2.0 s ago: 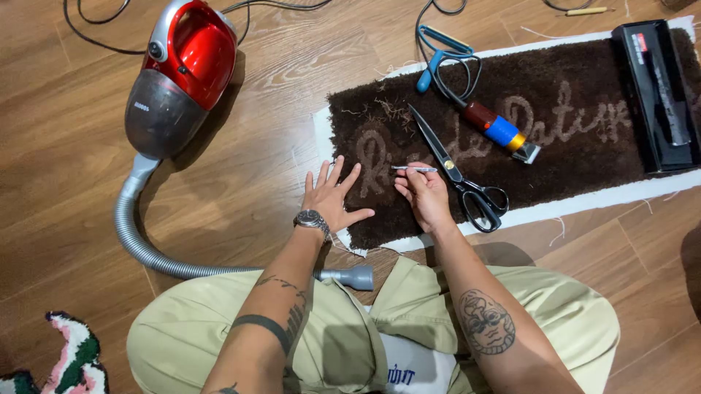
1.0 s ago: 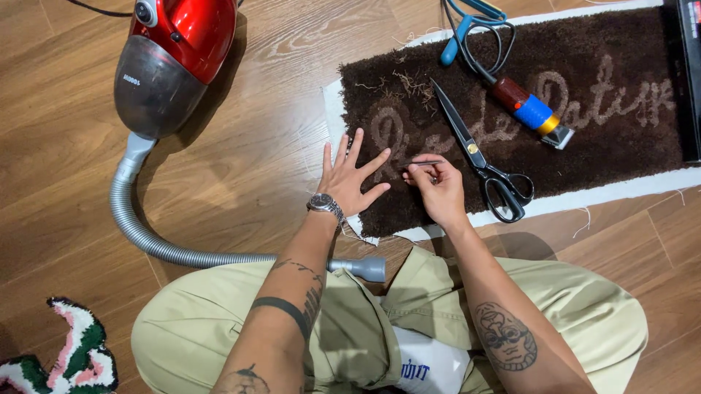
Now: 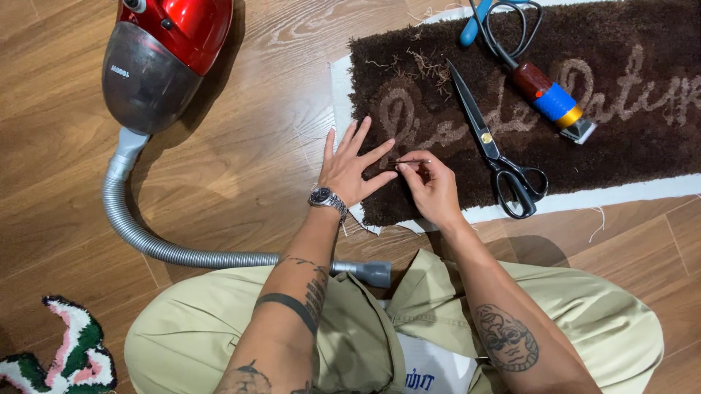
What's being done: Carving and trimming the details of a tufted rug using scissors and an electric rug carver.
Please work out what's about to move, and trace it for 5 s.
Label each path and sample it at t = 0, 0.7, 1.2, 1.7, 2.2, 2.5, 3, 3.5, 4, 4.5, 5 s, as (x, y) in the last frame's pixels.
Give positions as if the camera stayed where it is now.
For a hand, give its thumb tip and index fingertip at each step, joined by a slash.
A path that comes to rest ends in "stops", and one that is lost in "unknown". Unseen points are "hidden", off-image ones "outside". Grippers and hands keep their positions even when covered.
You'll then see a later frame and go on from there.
metal tweezers: (410, 162) (411, 158) (409, 160) (434, 146) (409, 160) (423, 152) (422, 152) (467, 160) (489, 158) stops
red handheld vacuum with gray hose: (166, 49) (166, 49) (166, 49) (166, 49) (166, 49) (166, 49) (166, 49) (166, 49) (166, 49) (179, 51) (227, 82)
right hand: (403, 167)/(402, 160) (405, 160)/(403, 154) (400, 164)/(400, 157) (428, 149)/(431, 143) (401, 164)/(400, 158) (412, 152)/(414, 148) (411, 154)/(413, 148) (455, 154)/(463, 148) (396, 308)/(402, 290) (477, 224)/(479, 197) (474, 184)/(445, 189)

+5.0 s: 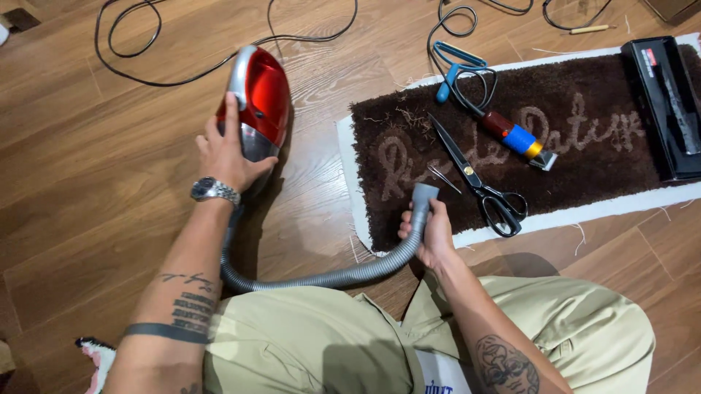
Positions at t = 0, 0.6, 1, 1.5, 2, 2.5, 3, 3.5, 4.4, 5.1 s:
red handheld vacuum with gray hose: (254, 118) (265, 114) (259, 106) (257, 100) (261, 100) (261, 100) (261, 98) (261, 101) (254, 107) (245, 112)
electric rug carver with blue grip: (517, 139) (517, 139) (517, 139) (517, 139) (517, 139) (517, 139) (517, 139) (517, 139) (517, 139) (497, 134)
left hand: (275, 162)/(229, 93) (284, 158)/(240, 92) (286, 147)/(236, 88) (286, 140)/(235, 82) (287, 143)/(240, 83) (287, 142)/(241, 83) (288, 142)/(242, 83) (286, 143)/(240, 83) (303, 146)/(279, 102) (332, 165)/(320, 160)
right hand: (434, 197)/(413, 203) (420, 161)/(410, 177) (428, 130)/(420, 143) (412, 117)/(411, 134) (389, 136)/(389, 151) (402, 132)/(396, 149) (413, 181)/(410, 198) (401, 196)/(395, 215) (410, 204)/(406, 211) (489, 142)/(509, 107)

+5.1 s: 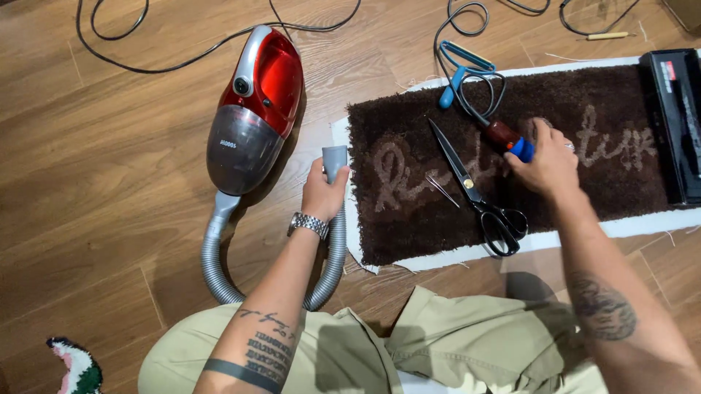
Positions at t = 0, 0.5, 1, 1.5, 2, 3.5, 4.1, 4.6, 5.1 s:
red handheld vacuum with gray hose: (255, 109) (244, 114) (242, 117) (236, 113) (234, 112) (226, 115) stops
electric rug carver with blue grip: (519, 147) (499, 126) (414, 87) (388, 97) (404, 100) (383, 101) (372, 101) (377, 95) (358, 101)
left hand: (345, 171)/(331, 162) (347, 182)/(337, 162) (346, 188)/(329, 179) (340, 185)/(324, 180) (343, 173)/(329, 166) (341, 181)/(328, 172) (338, 183)/(324, 177) (339, 188)/(324, 177) (338, 193)/(323, 183)
right hand: (511, 156)/(537, 120) (489, 119)/(495, 130) (430, 68)/(419, 83) (374, 108)/(394, 95) (392, 112)/(412, 95) (372, 117)/(387, 100) (361, 120)/(375, 102) (365, 111)/(379, 92) (352, 124)/(357, 100)

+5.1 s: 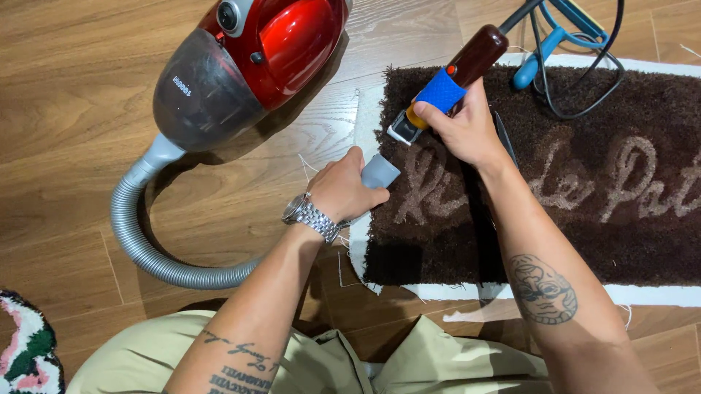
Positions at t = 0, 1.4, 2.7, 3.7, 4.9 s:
electric rug carver with blue grip: (446, 86) (408, 92) (407, 89) (406, 97) (402, 109)
left hand: (380, 196)/(362, 174) (372, 207)/(350, 178) (362, 216)/(343, 184) (357, 219)/(339, 187) (368, 225)/(347, 203)
right hand: (421, 108)/(439, 75) (391, 122)/(395, 71) (387, 121)/(394, 58) (389, 132)/(393, 61) (390, 140)/(389, 98)

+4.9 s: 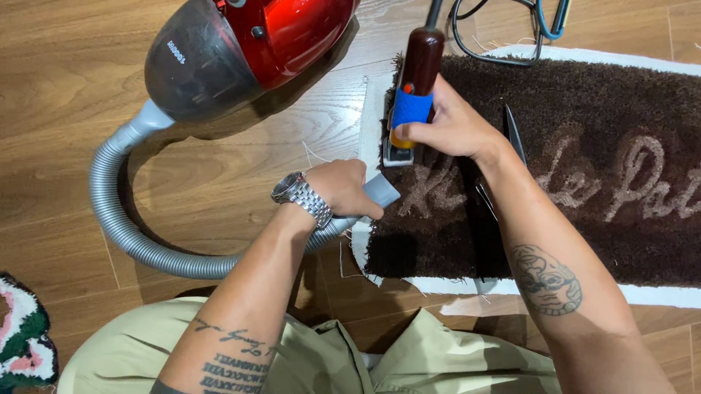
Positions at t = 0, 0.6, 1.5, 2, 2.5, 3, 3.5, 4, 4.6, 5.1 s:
electric rug carver with blue grip: (413, 101) (410, 109) (414, 121) (427, 125) (428, 134) (411, 146) (410, 148) (416, 148) (409, 158) (402, 163)
left hand: (375, 218)/(352, 196) (363, 221)/(343, 202) (356, 221)/(345, 202) (349, 230)/(343, 209) (351, 235)/(342, 215) (348, 241)/(338, 220) (349, 243)/(337, 218) (348, 244)/(335, 214) stops
right hand: (400, 132)/(400, 89) (398, 143)/(394, 94) (388, 153)/(398, 111) (399, 155)/(416, 112) (399, 165)/(418, 124) (382, 175)/(402, 135) (376, 173)/(401, 132) (379, 172)/(408, 133) (376, 182)/(401, 145) (371, 190)/(393, 146)

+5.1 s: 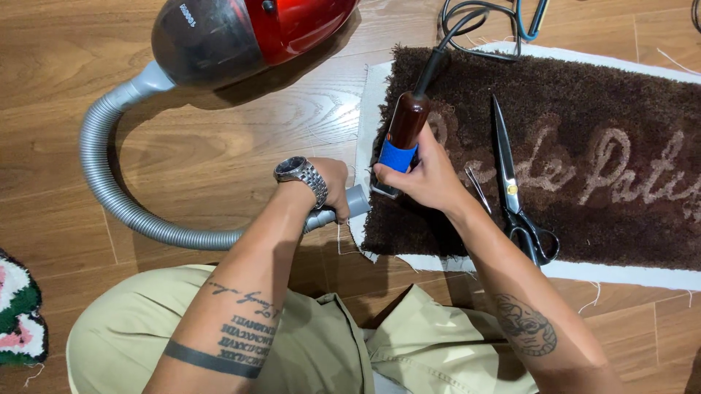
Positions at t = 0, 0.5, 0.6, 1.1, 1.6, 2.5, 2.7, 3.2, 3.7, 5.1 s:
red handheld vacuum with gray hose: (251, 22) (249, 17) (250, 19) (258, 12) (255, 15) (258, 16) (255, 15) (258, 16) (259, 17) (276, 3)
electric rug carver with blue grip: (400, 148) (468, 137) (486, 148) (487, 192) (474, 191) (466, 203) (472, 205) (464, 212) (465, 214) (514, 179)
left hand: (342, 230)/(328, 202) (357, 228)/(347, 202) (367, 226)/(354, 203) (369, 227)/(358, 198) (369, 227)/(357, 200) (363, 230)/(354, 201) (364, 230)/(354, 201) (361, 230)/(353, 201) (359, 226)/(351, 198) (384, 233)/(372, 214)
right hand: (370, 174)/(391, 131) (435, 149)/(470, 124) (458, 154)/(495, 133) (457, 188)/(498, 182) (442, 188)/(483, 176) (434, 204)/(475, 194) (441, 203)/(486, 194) (432, 203)/(475, 201) (433, 206)/(478, 205) (493, 169)/(508, 174)

